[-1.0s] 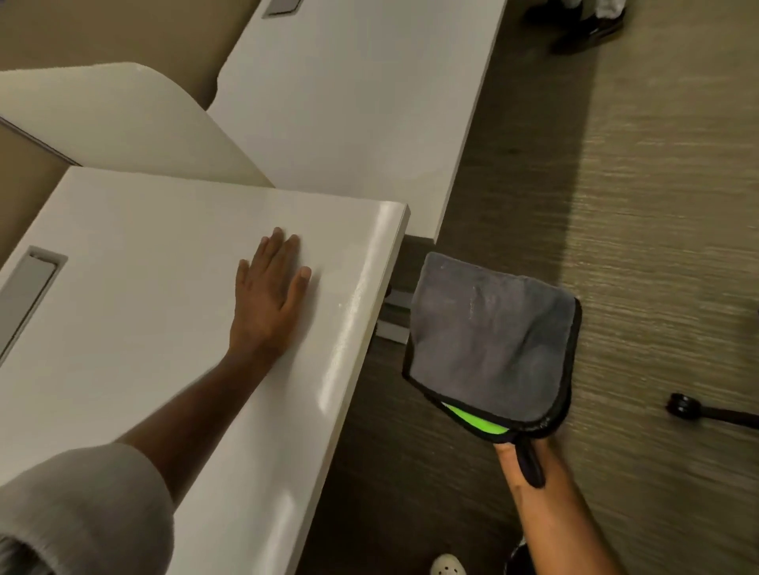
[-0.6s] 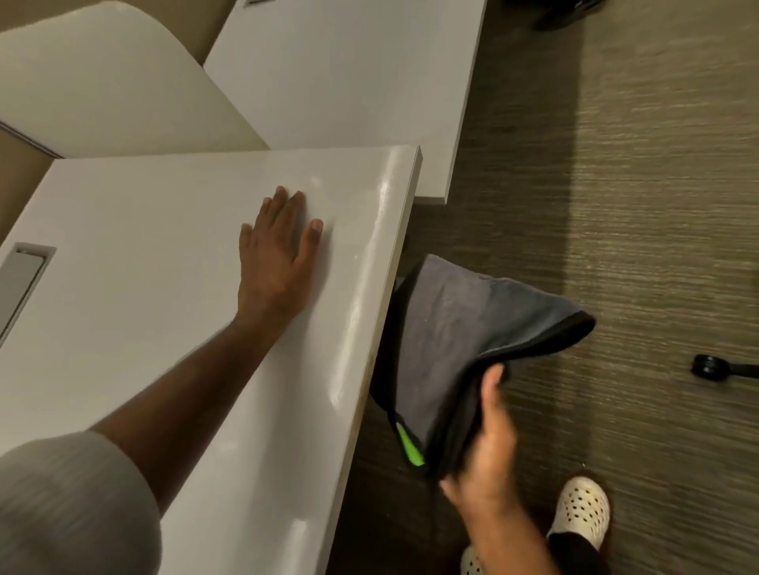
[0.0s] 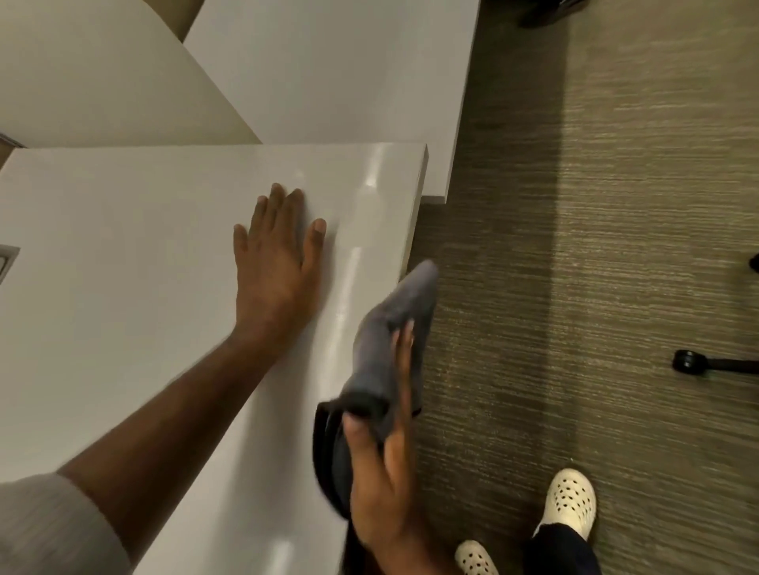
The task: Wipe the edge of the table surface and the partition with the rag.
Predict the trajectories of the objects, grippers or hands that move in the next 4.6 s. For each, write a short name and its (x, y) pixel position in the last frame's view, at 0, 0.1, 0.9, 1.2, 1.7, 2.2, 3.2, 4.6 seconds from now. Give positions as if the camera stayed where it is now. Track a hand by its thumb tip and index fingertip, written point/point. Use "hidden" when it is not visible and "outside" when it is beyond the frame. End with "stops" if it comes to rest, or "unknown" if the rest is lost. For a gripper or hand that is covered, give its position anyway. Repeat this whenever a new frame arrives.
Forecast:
gray and green microfiber rag: (377, 373) (382, 311) (355, 412) (384, 259) (333, 477) (386, 273) (375, 345) (396, 142)
right hand: (352, 391)/(405, 325) (368, 326)/(413, 271) (326, 456)/(366, 377) (373, 270)/(413, 218) (304, 503)/(377, 423) (367, 286)/(429, 239) (359, 381)/(400, 319) (400, 134)/(410, 106)

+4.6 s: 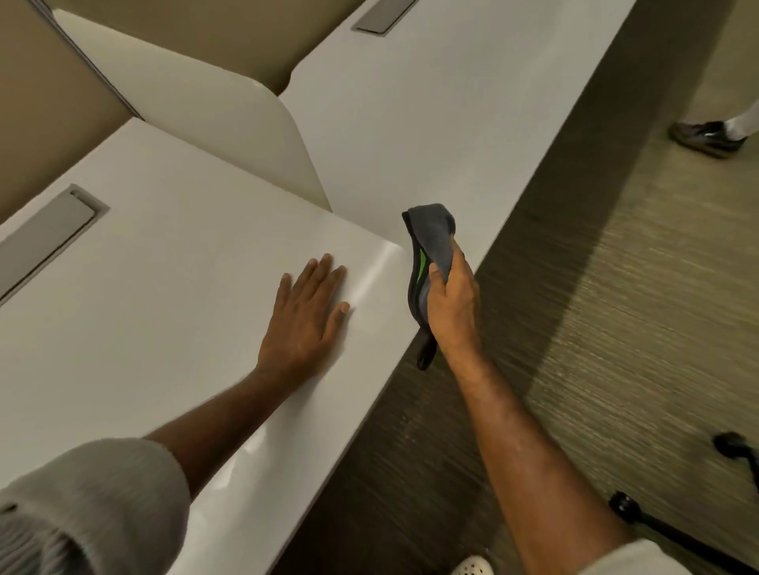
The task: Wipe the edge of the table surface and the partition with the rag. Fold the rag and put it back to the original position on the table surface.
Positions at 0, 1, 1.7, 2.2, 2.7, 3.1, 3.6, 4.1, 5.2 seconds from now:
gray and green microfiber rag: (429, 263) (391, 173) (210, 269) (171, 284) (18, 212) (36, 275) (61, 264) (101, 280) outside
left hand: (344, 301)/(337, 264) (329, 286)/(328, 260) (99, 274)/(113, 259) (63, 302)/(69, 282) (8, 211)/outside outside outside (56, 295)/(55, 292) outside
right hand: (434, 262)/(451, 240) (402, 133)/(394, 146) (249, 182)/(236, 226) (214, 241)/(198, 226) (30, 264)/(47, 212) (60, 279)/outside (22, 233)/(35, 176) (98, 253)/(57, 182) (1, 80)/outside

